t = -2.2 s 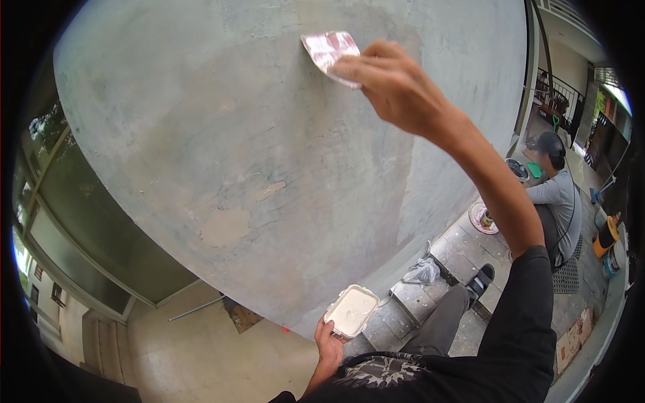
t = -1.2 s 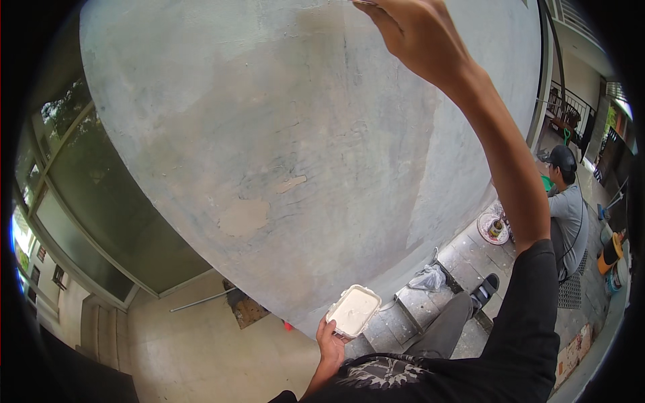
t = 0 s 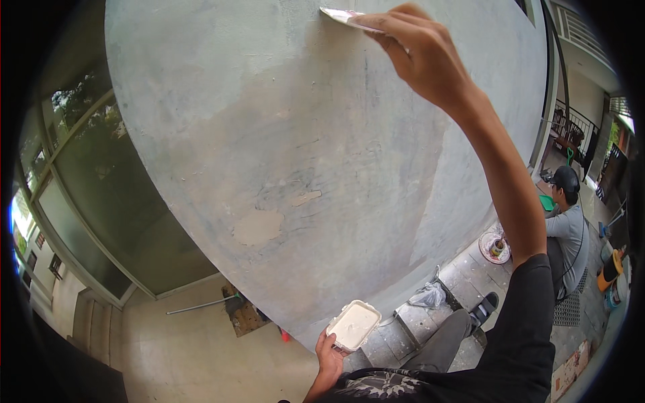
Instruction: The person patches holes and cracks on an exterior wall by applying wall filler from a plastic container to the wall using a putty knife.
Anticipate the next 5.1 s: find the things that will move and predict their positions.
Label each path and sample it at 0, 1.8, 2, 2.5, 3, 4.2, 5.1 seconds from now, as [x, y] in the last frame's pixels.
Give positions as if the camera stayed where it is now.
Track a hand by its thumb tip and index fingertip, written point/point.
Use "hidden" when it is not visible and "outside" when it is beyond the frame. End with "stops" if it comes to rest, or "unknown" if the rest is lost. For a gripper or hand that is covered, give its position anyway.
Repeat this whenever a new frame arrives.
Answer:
red putty knife smeared with white filler: [348, 18] [304, 50] [309, 102] [308, 118] [300, 87] [302, 120] [247, 89]
right hand: [371, 38]/[353, 23] [319, 77]/[301, 69] [335, 116]/[314, 106] [328, 141]/[309, 135] [316, 112]/[303, 103] [323, 138]/[304, 130] [265, 119]/[246, 116]

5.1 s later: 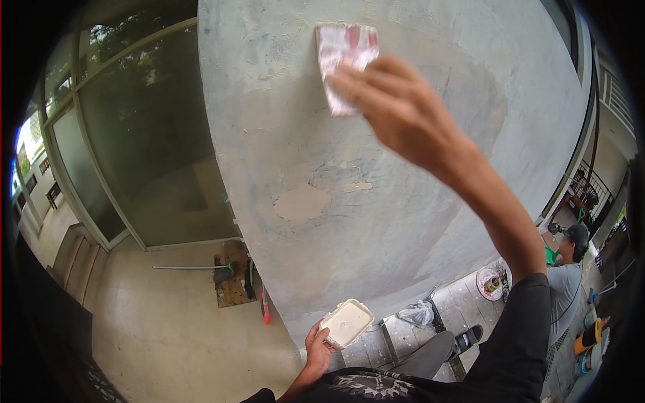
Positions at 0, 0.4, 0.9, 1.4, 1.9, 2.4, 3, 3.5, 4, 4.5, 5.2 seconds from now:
red putty knife smeared with white filler: [346, 58] [362, 20] [356, 89] [357, 96] [349, 127] [347, 172] [353, 123] [290, 51] [279, 59] [294, 16] [328, 75]
rectangular plastic container of wall filler: [347, 323] [344, 322] [345, 322] [345, 322] [346, 321] [347, 327] [300, 336] [286, 330] [296, 335] [285, 331] [301, 332]
left hand: [326, 329]/[326, 319] [324, 329]/[323, 319] [325, 328]/[324, 318] [325, 329]/[324, 318] [326, 328]/[324, 317] [326, 333]/[325, 322] [278, 344]/[280, 332] [263, 335]/[268, 324] [271, 339]/[277, 327] [260, 337]/[266, 325] [277, 337]/[283, 324]
right hand: [353, 93]/[337, 84] [394, 53]/[385, 39] [377, 113]/[362, 99] [372, 124]/[354, 107] [362, 158]/[349, 146] [363, 200]/[345, 183] [372, 159]/[358, 137] [301, 89]/[292, 55] [272, 76]/[266, 45] [279, 21]/[286, 14] [334, 87]/[339, 73]

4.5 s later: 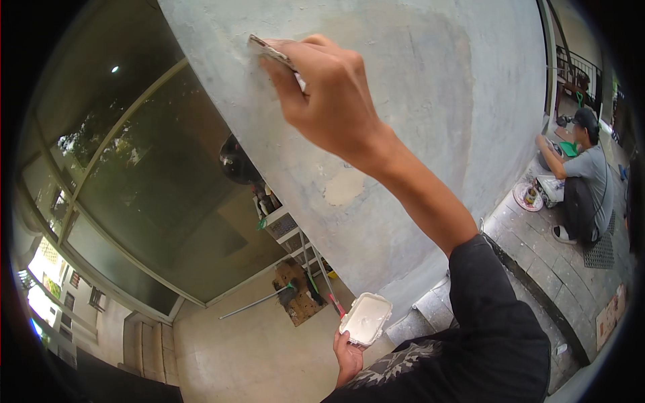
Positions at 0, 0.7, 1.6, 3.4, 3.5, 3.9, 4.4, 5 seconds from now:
red putty knife smeared with white filler: [270, 50] [320, 86] [509, 120] [391, 39] [381, 43] [292, 84] [419, 20] [287, 52]
rectangular plastic container of wall filler: [366, 318] [380, 313] [425, 292] outside outside outside outside outside
left hand: [346, 334]/[347, 321] [362, 326]/[362, 313] [410, 311]/[401, 298] outside outside outside outside outside
right hand: [261, 60]/[261, 51] [330, 94]/[329, 81] [527, 131]/[522, 129] [384, 55]/[385, 31] [371, 61]/[371, 35] [301, 105]/[292, 71] [410, 25]/[411, 17] [296, 89]/[275, 56]

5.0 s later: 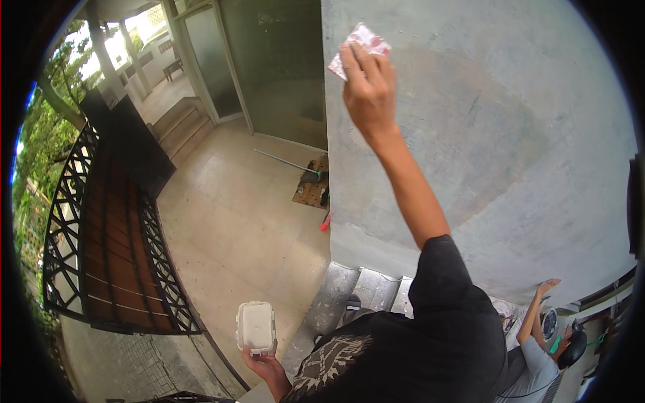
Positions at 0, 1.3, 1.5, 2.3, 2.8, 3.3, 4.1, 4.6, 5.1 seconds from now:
red putty knife smeared with white filler: [361, 49] [386, 78] [379, 100] [362, 96] [369, 125] [395, 112] [352, 180] [406, 263] [355, 278]
rectangular plastic container of wall filler: [256, 327] [263, 329] [264, 331] [262, 326] [261, 324] [259, 318] [262, 314] [263, 314] [274, 315]
left hand: [243, 347]/[244, 335] [253, 351]/[251, 341] [251, 352]/[252, 341] [250, 348]/[249, 336] [247, 345]/[248, 333] [245, 337]/[245, 325] [248, 333]/[246, 321] [249, 333]/[246, 320] [252, 328]/[253, 314]
right hand: [354, 69]/[349, 50] [387, 101]/[377, 87] [379, 124]/[370, 111] [364, 110]/[353, 99] [376, 135]/[362, 127] [397, 135]/[385, 125] [355, 190]/[349, 184] [419, 262]/[417, 264] [363, 299]/[359, 300]

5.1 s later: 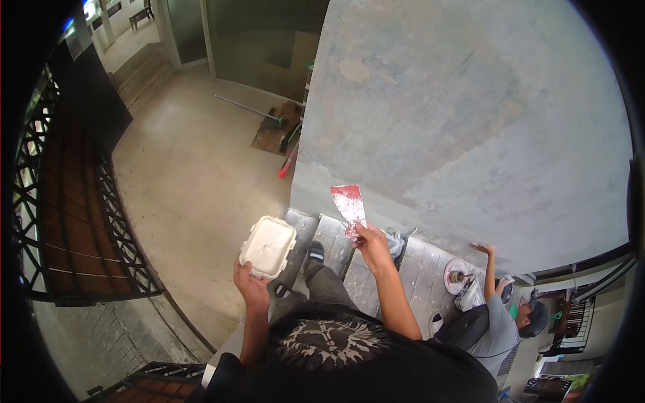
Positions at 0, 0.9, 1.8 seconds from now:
red putty knife smeared with white filler: [350, 205] [296, 250] [344, 206]
rectangular plastic container of wall filler: [268, 247] [261, 249] [257, 255]
right hand: [358, 225]/[353, 226] [319, 260]/[314, 270] [360, 214]/[355, 218]

